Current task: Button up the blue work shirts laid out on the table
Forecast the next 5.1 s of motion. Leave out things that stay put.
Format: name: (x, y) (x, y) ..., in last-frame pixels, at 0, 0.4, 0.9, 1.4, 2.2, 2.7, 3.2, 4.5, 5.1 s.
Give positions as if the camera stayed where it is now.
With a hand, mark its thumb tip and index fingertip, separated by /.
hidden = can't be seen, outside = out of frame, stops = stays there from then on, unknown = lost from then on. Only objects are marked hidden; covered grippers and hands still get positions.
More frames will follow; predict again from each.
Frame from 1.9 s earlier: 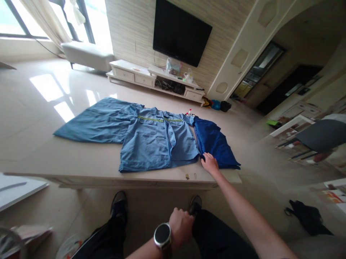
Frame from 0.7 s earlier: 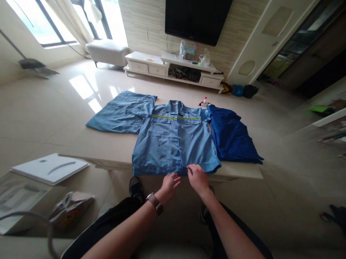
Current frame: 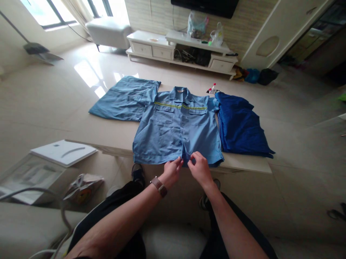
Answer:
left hand: (179, 158)/(177, 159) (185, 157)/(183, 160) (186, 159)/(185, 161) (186, 159)/(185, 163) (187, 159)/(185, 166) (185, 159)/(185, 161) (185, 159)/(185, 162) (190, 164)/(187, 164) (180, 173)/(185, 178)
right hand: (191, 161)/(190, 163) (192, 159)/(191, 159) (189, 159)/(186, 159) (190, 159)/(187, 159) (189, 160)/(188, 161) (187, 161)/(186, 162) (187, 159)/(187, 161) (189, 159)/(190, 162) (183, 168)/(181, 162)

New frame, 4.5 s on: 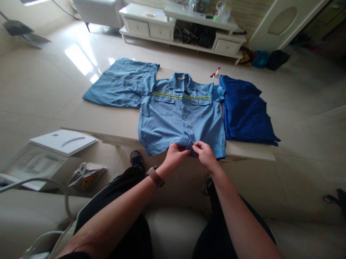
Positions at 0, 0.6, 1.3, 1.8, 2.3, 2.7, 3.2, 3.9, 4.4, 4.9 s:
light blue work shirt with yellow chest stripe: (182, 114) (182, 118) (182, 123) (183, 122) stops
left hand: (193, 150)/(190, 151) (182, 161)/(187, 165) (196, 179)/(197, 189) (184, 150)/(186, 148) (185, 144)/(187, 144) (186, 144)/(190, 144) (186, 146)/(191, 146) (193, 144)/(193, 147) (197, 144)/(191, 144) (195, 144)/(190, 141)
right hand: (192, 146)/(193, 149) (186, 155)/(183, 149) (188, 150)/(186, 150) (196, 150)/(193, 144) (195, 149)/(194, 143) (193, 147)/(193, 142) (192, 148)/(192, 143) (196, 146)/(195, 143) stops

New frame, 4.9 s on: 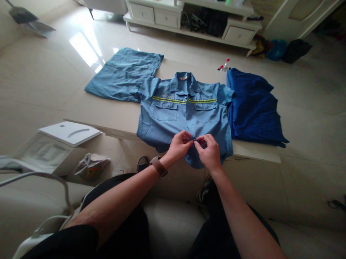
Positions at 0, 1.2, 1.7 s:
left hand: (195, 142)/(191, 139) (194, 144)/(191, 140) (189, 154)/(191, 148)

